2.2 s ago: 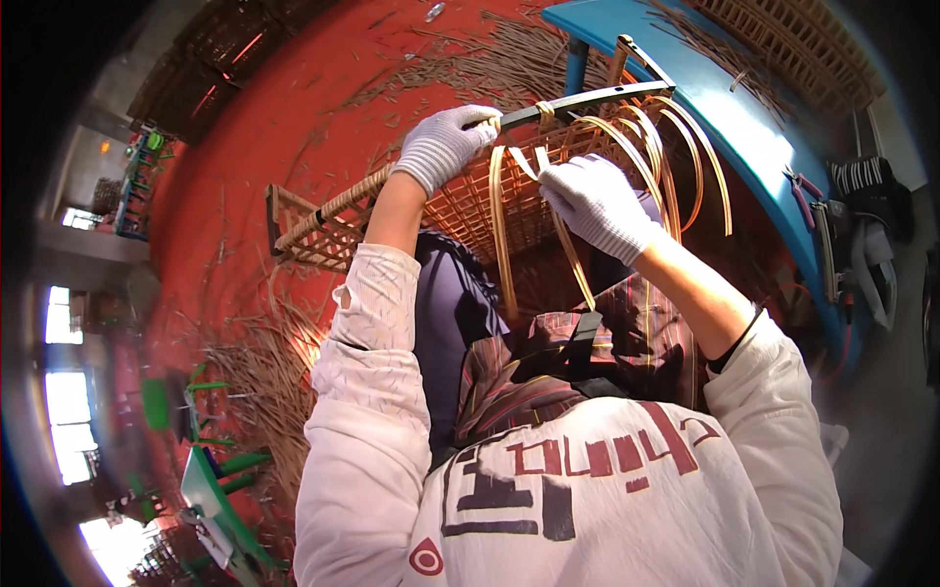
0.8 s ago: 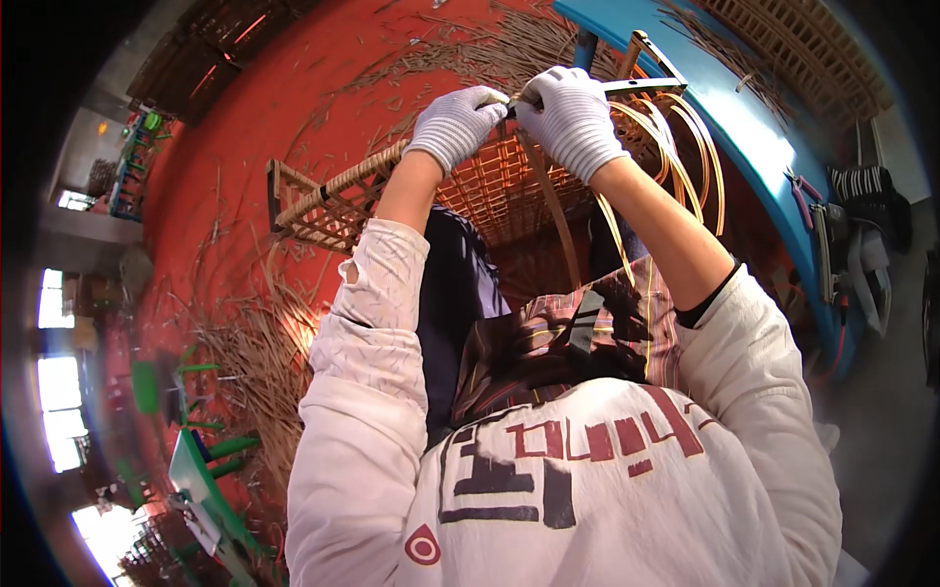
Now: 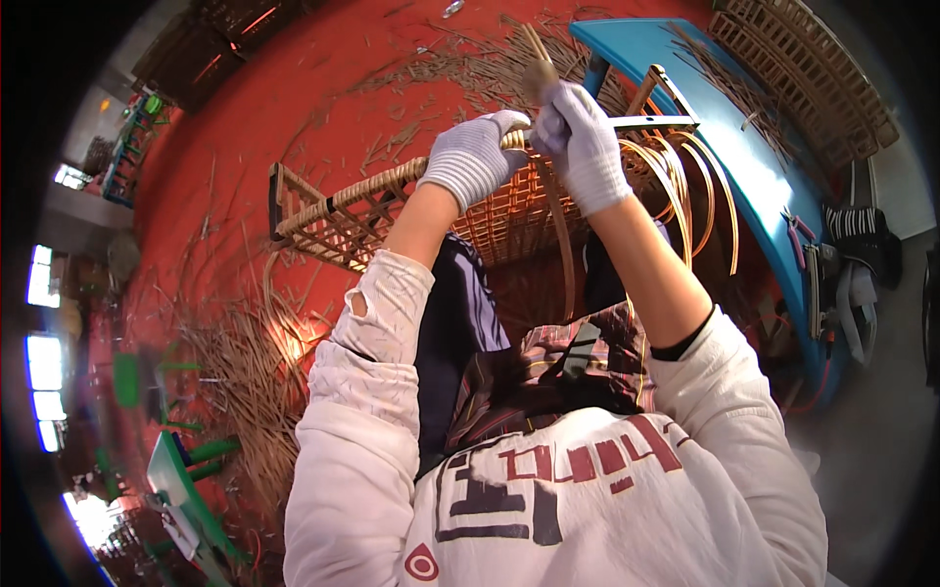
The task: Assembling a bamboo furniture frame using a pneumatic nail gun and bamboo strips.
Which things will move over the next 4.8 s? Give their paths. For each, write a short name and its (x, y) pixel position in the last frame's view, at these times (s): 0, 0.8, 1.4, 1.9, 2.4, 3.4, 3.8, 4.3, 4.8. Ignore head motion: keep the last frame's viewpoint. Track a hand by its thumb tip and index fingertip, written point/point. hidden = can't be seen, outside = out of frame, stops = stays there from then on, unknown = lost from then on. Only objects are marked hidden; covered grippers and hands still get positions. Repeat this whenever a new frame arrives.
woven bamboo furniture frame: (492, 205) (491, 203) (491, 200) (486, 197) (504, 198) (507, 198) (496, 196) (504, 202) (511, 208)
thin bamboo strip: (543, 76) (515, 136) (517, 133) (560, 138) (526, 62) (506, 179) (528, 214) (572, 201) (555, 112)
left hand: (522, 155)/(516, 126) (508, 151)/(516, 126) (515, 138)/(524, 118) (514, 135)/(515, 127) (513, 147)/(509, 138) (518, 147)/(512, 144) (520, 146)/(512, 142) (523, 156)/(522, 134) (530, 142)/(511, 139)
right hand: (555, 94)/(541, 95) (526, 159)/(520, 158) (525, 151)/(523, 161) (570, 157)/(560, 169) (519, 48)/(513, 64) (563, 127)/(557, 126) (527, 155)/(532, 177) (569, 173)/(564, 188) (558, 133)/(551, 118)

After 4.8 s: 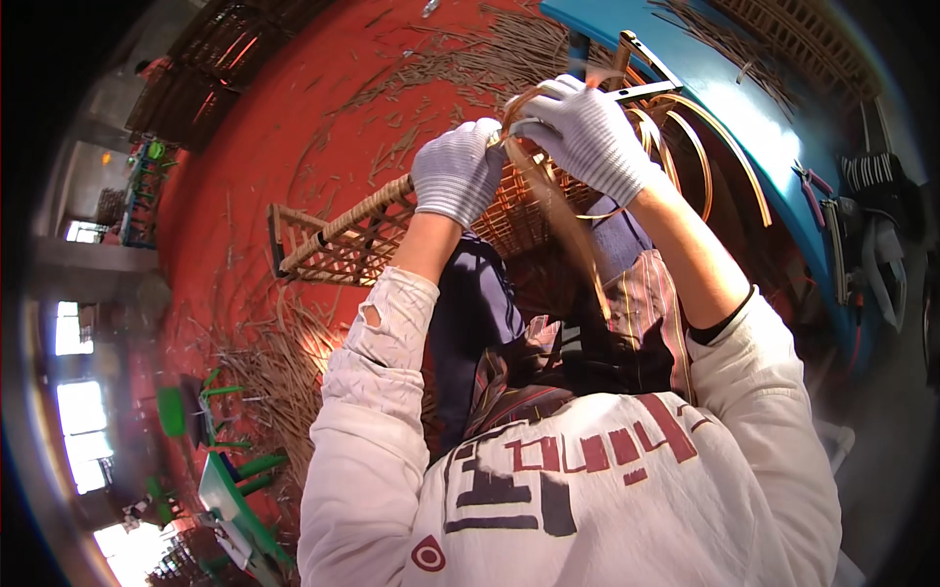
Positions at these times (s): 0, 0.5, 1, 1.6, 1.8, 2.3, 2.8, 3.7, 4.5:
woven bamboo furniture frame: (499, 208) (506, 201) (508, 197) (489, 198) (485, 196) (502, 199) (500, 186) (507, 192) (484, 194)
thin bamboo strip: (521, 106) (500, 109) (482, 94) (536, 208) (559, 210) (561, 203) (504, 94) (506, 99) (591, 177)
left hand: (506, 139)/(489, 139) (512, 138)/(496, 137) (508, 148)/(496, 125) (509, 143)/(515, 131) (507, 143)/(515, 131) (520, 142)/(514, 123) (504, 119)/(499, 114) (504, 129)/(506, 117) (508, 131)/(510, 128)
right hand: (528, 127)/(519, 112) (515, 123)/(507, 118) (501, 109)/(499, 112) (516, 156)/(518, 147) (510, 158)/(520, 162) (532, 135)/(533, 148) (502, 103)/(509, 94) (498, 98)/(501, 94) (516, 142)/(523, 159)

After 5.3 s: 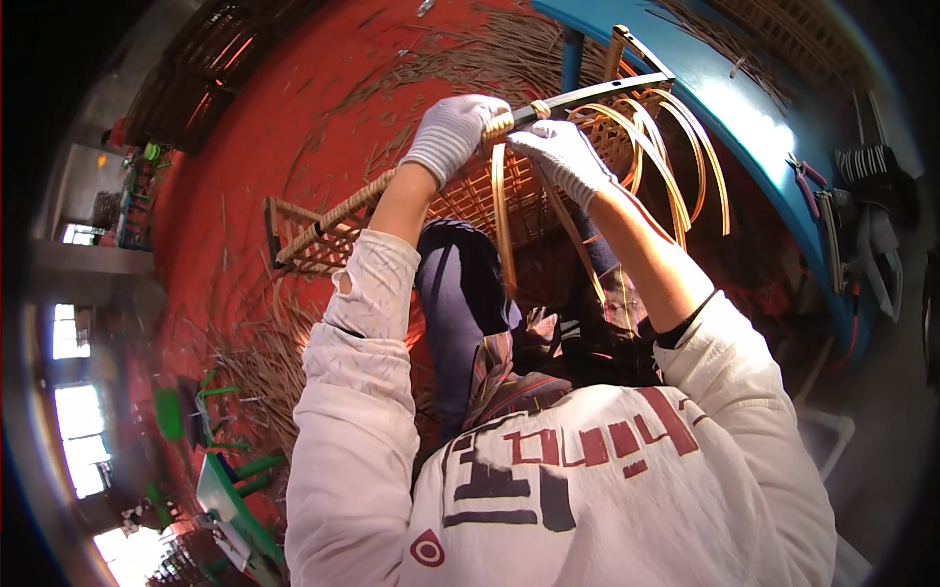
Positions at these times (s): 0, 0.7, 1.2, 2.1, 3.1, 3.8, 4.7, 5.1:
woven bamboo furniture frame: (473, 188) (475, 191) (473, 189) (474, 187) (514, 154) (516, 162) stops
thin bamboo strip: (501, 213) (525, 215) (527, 216) (537, 214) (461, 208) (447, 218) stops
left hand: (498, 114)/(502, 115) (475, 117)/(487, 102) (492, 125)/(493, 109) (497, 123)/(498, 116) (467, 115)/(474, 122) (455, 117)/(460, 123) stops
right hand: (511, 142)/(510, 138) (515, 143)/(513, 142) (515, 143)/(512, 140) (514, 145)/(517, 148) (661, 158)/(666, 152) (840, 222)/(847, 238) (818, 232)/(831, 239) (841, 233)/(853, 245)

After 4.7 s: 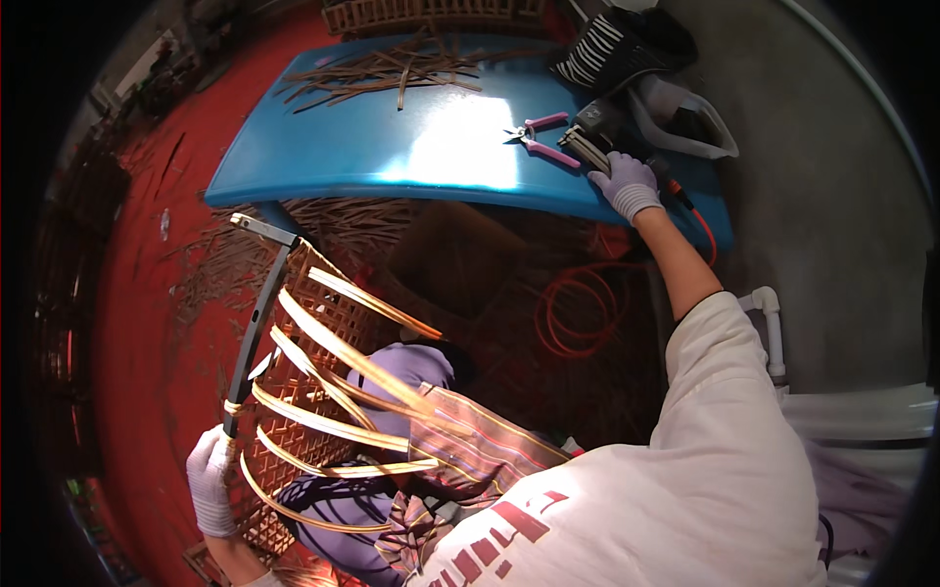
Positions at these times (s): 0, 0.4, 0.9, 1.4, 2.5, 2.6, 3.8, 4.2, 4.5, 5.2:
woven bamboo furniture frame: (294, 418) (297, 417) (265, 462) (267, 467) (275, 453) (274, 454) (278, 447) (275, 449) (282, 440) (284, 437)
gray pneumatic nail gun: (605, 138) (609, 150) (605, 158) (406, 276) (206, 460) (206, 461) (216, 449) (224, 436) (227, 450) (218, 447)
thin bamboo strip: (294, 514) (293, 514) (310, 479) (316, 460) (328, 429) (327, 431) (332, 435) (331, 437) (339, 414) (346, 405)
left hand: (225, 439)/(235, 432) (223, 441)/(233, 434) (229, 421)/(238, 409) (233, 409)/(246, 427) (242, 402)/(251, 401) (242, 403)/(250, 402) (254, 403)/(252, 400) (243, 397)/(252, 405) (255, 385)/(259, 391) (255, 378)/(255, 380)
right hand: (592, 173)/(612, 163) (617, 149)/(638, 142) (623, 156)/(622, 149) (464, 328)/(479, 299) (209, 464)/(241, 454) (209, 465)/(240, 455) (223, 473)/(245, 429) (213, 446)/(235, 402) (227, 444)/(254, 446) (213, 440)/(232, 432)

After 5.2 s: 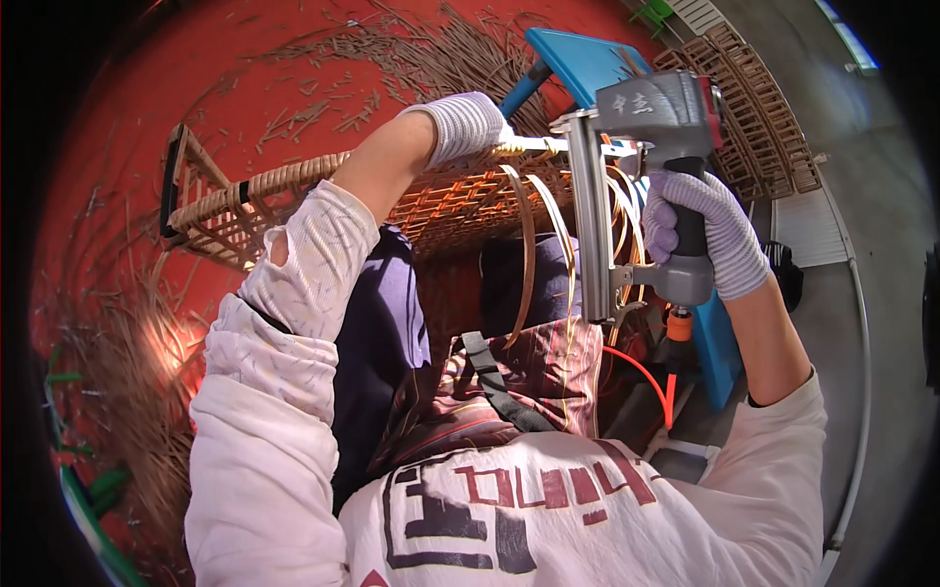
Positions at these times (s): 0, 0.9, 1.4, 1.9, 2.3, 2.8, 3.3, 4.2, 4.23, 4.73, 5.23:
woven bamboo furniture frame: (433, 203) (444, 198) (444, 199) (439, 198) (442, 196) (444, 195) (476, 193) (454, 187) (452, 188) (470, 191) (455, 184)
gray pneumatic nail gun: (646, 173) (620, 160) (619, 159) (720, 162) (769, 238) (744, 299) (721, 295) (747, 325) (746, 324) (724, 345) (688, 342)
thin bamboo strip: (529, 247) (537, 243) (536, 244) (538, 244) (519, 246) (500, 244) (428, 253) (390, 227) (388, 229) (401, 231) (428, 215)
left hand: (500, 152)/(485, 151) (508, 145)/(487, 153) (497, 145)/(489, 150) (487, 127)/(481, 126) (477, 127)/(469, 121) (467, 129)/(457, 123) (445, 120)/(441, 126) (426, 102)/(413, 108) (428, 101)/(414, 107) (452, 89)/(439, 101) (447, 96)/(445, 97)
right hand: (665, 174)/(659, 186) (623, 164)/(643, 193) (619, 166)/(608, 178) (735, 146)/(719, 162) (790, 228)/(766, 210) (757, 275)/(756, 288) (735, 296)/(724, 290) (769, 332)/(759, 312) (769, 335)/(761, 315) (744, 359)/(748, 328) (718, 351)/(717, 334)

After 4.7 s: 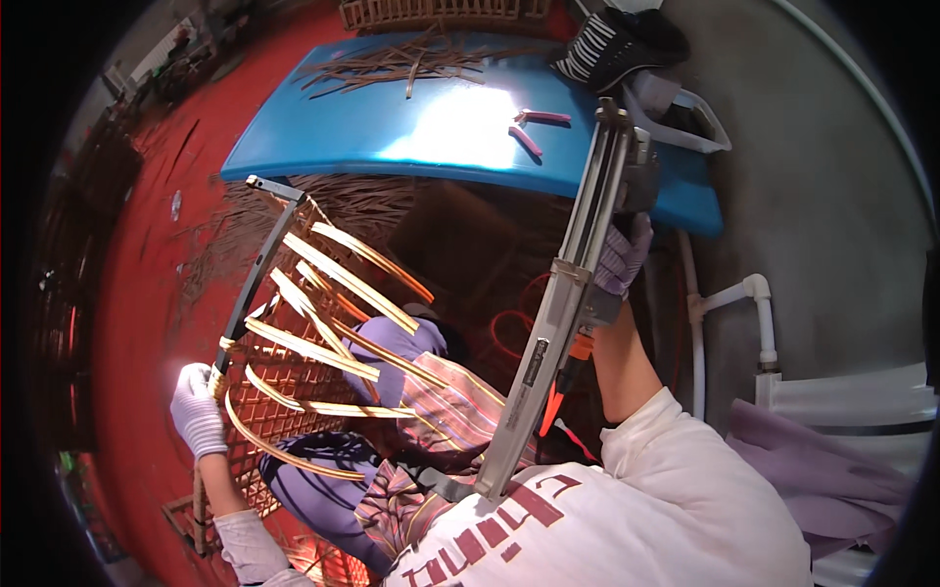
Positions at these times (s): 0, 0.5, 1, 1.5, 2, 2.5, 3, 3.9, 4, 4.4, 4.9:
woven bamboo furniture frame: (286, 374) (278, 380) (276, 379) (276, 394) (281, 392) (282, 379) (274, 355) (272, 346) stops
gray pneumatic nail gun: (595, 235) (576, 252) (575, 245) (580, 241) (582, 239) (590, 251) (583, 249) (562, 252) (544, 258) (429, 347) (353, 372)
thin bamboo strip: (279, 453) (284, 420) (288, 398) (294, 408) (305, 418) (290, 401) (238, 383) hidden hidden hidden hidden
left hand: (199, 369)/(208, 373) (205, 368)/(210, 361) (209, 348)/(210, 347) (205, 359)/(213, 354) (217, 367)/(223, 363) (213, 348)/(215, 345) (179, 340)/(179, 350) (277, 338)/(274, 322) (348, 348)/(355, 325) (365, 372)/(434, 339) (350, 437)/(350, 388)
right hand: (648, 212)/(601, 182) (622, 221)/(594, 211) (619, 223)/(593, 209) (632, 221)/(605, 205) (634, 221)/(607, 204) (638, 226)/(638, 238) (632, 228)/(602, 217) (609, 235)/(573, 232) (592, 238)/(553, 238) (466, 290)/(443, 304) (331, 331)/(325, 350)

